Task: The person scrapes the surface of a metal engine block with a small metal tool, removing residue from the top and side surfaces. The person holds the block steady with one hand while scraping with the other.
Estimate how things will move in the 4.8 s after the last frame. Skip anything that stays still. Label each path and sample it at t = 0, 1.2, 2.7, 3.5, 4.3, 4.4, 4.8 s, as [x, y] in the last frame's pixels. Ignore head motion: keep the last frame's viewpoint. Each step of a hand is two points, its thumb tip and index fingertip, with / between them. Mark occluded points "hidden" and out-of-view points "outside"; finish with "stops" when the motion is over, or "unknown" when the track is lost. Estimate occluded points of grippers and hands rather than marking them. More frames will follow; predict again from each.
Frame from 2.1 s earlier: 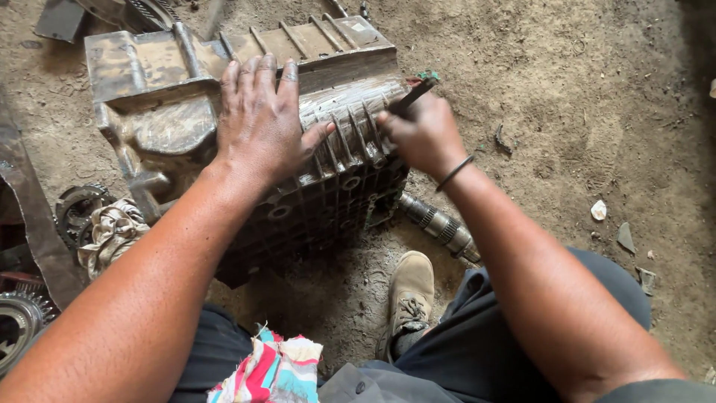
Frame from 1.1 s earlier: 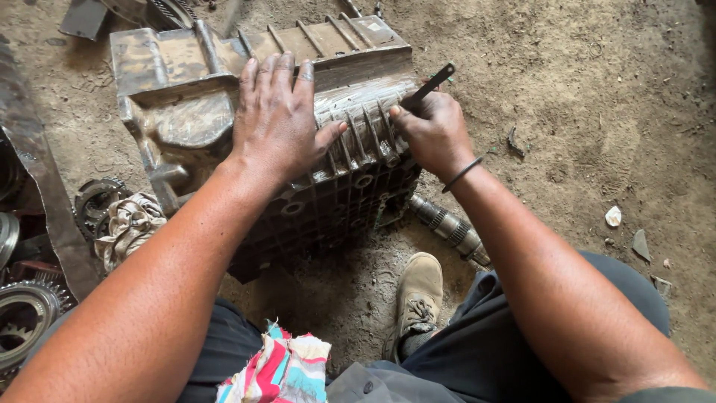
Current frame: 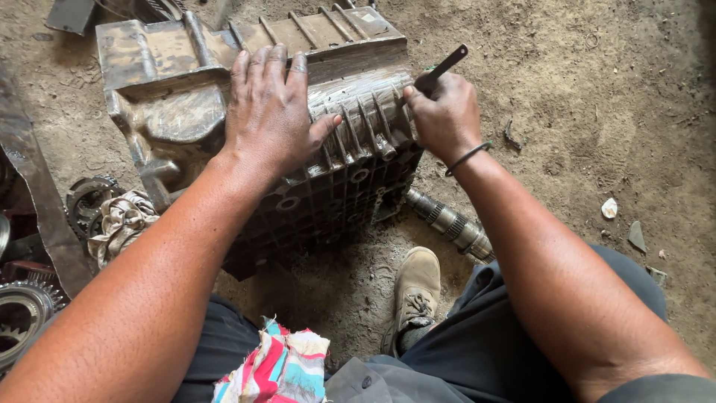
thin black metal scraper blade: [431, 77] [409, 98] [421, 87] [420, 89] [410, 81] [416, 88] [417, 82]
right hand: [406, 87]/[405, 108] [392, 114]/[393, 119] [399, 110]/[400, 120] [397, 112]/[403, 126] [396, 113]/[397, 121] [395, 112]/[398, 124] [397, 104]/[397, 116]

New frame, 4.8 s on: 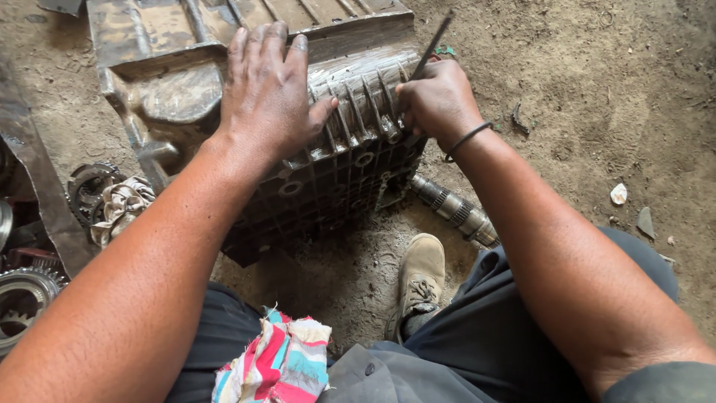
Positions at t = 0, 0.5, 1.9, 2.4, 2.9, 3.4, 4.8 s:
thin black metal scraper blade: [422, 65] [431, 61] [424, 87] [433, 73] [440, 65] [442, 57] [430, 57]
right hand: [401, 88]/[401, 101] [407, 83]/[405, 98] [405, 90]/[410, 106] [411, 84]/[410, 103] [409, 78]/[407, 95] [405, 73]/[403, 95] [397, 70]/[394, 90]

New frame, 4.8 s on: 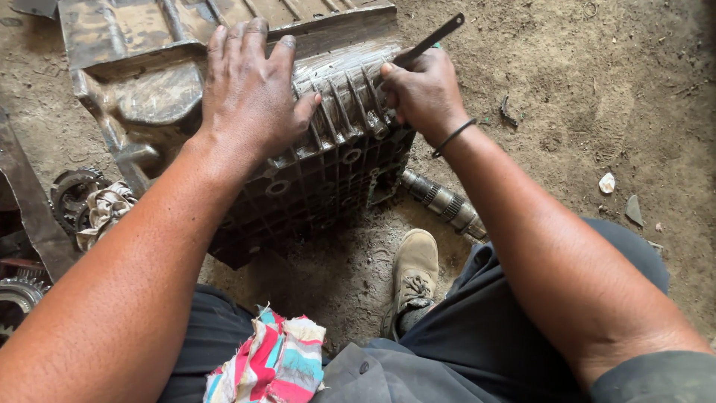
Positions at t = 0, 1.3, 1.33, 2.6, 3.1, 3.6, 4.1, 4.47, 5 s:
thin black metal scraper blade: [416, 52] [410, 46] [411, 45] [417, 66] [413, 73] [417, 67] [412, 70] [410, 67] [403, 70]
left hand: [314, 98]/[281, 35] [314, 99]/[279, 35] [314, 98]/[280, 35] [314, 95]/[280, 34] [314, 96]/[279, 35] [314, 100]/[281, 47] [311, 108]/[280, 60] stops
right hand: [383, 66]/[381, 86] [386, 53]/[385, 77] [385, 58]/[385, 81] [396, 84]/[405, 89] [401, 92]/[406, 100] [395, 90]/[408, 99] [393, 97]/[387, 91] [387, 92]/[392, 93] [385, 89]/[395, 93]

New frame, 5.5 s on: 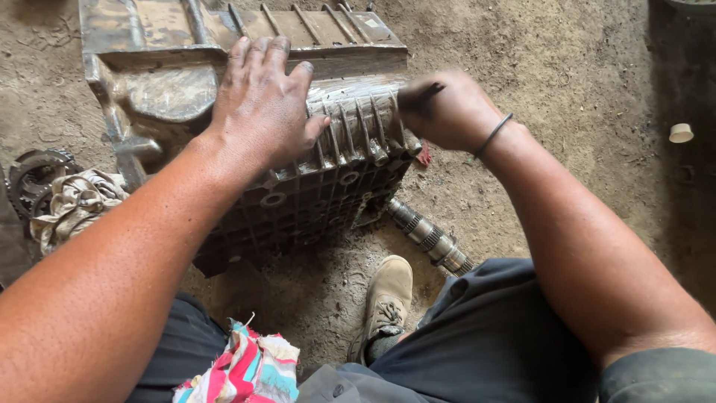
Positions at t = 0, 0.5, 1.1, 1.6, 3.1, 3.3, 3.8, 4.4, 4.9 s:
thin black metal scraper blade: [420, 98] [425, 103] [427, 103] [432, 118] [439, 92] [436, 91] [433, 116] [432, 122] [428, 122]
right hand: [399, 113]/[407, 124] [400, 111]/[414, 120] [403, 116]/[407, 122] [403, 133]/[395, 125] [408, 112]/[414, 119] [405, 110]/[407, 116] [410, 142]/[420, 148] [409, 129]/[415, 133] [409, 122]/[427, 135]

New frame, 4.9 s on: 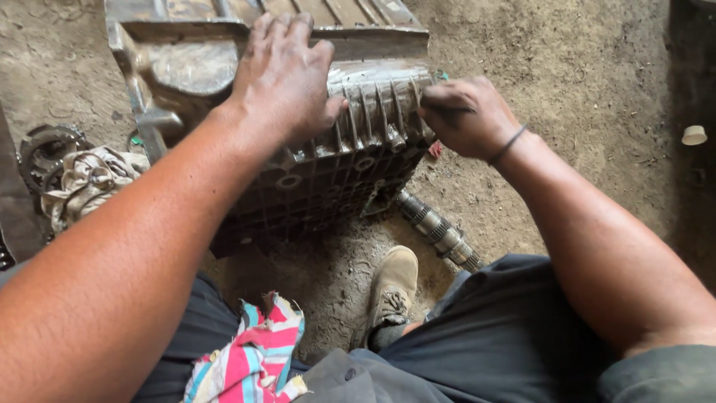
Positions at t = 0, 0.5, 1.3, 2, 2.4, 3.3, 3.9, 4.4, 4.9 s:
thin black metal scraper blade: [445, 109] [454, 133] [447, 130] [447, 141] [446, 103] [450, 101] [431, 104] [430, 102] [420, 107]
left hand: [340, 106]/[311, 61] [338, 102]/[308, 62] [338, 103]/[310, 55] [339, 104]/[310, 60] [337, 98]/[311, 55] [336, 97]/[312, 51] stops
right hand: [426, 107]/[443, 123] [426, 123]/[441, 133] [424, 116]/[443, 132] [434, 120]/[454, 140] [419, 111]/[432, 118] [422, 121]/[417, 123] [412, 111]/[427, 125] [411, 109]/[413, 116] [407, 105]/[415, 117]

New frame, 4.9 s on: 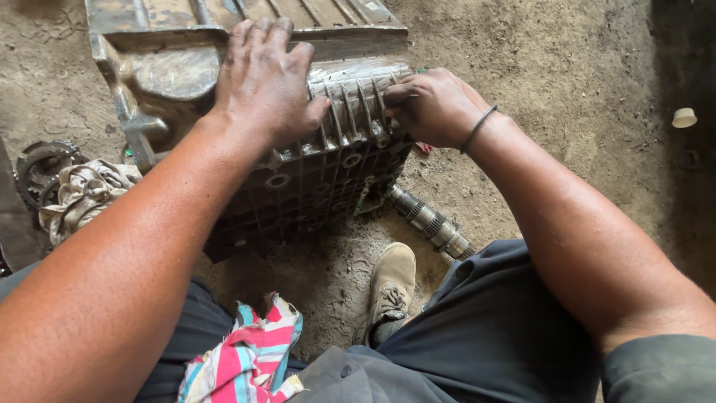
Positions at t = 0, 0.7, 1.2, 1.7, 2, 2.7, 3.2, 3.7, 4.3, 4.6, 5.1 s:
thin black metal scraper blade: [403, 105] [429, 69] [409, 85] [424, 89] [429, 74] [416, 72] [392, 80] [403, 88] [411, 66] [415, 66] [409, 66]
right hand: [390, 104]/[399, 115] [400, 94]/[401, 106] [390, 98]/[393, 108] [394, 108]/[398, 117] [402, 89]/[398, 105] [391, 97]/[394, 111] [384, 101]/[384, 101] [387, 109]/[393, 120] [392, 81]/[399, 98] [397, 85]/[399, 100] [396, 87]/[397, 103]

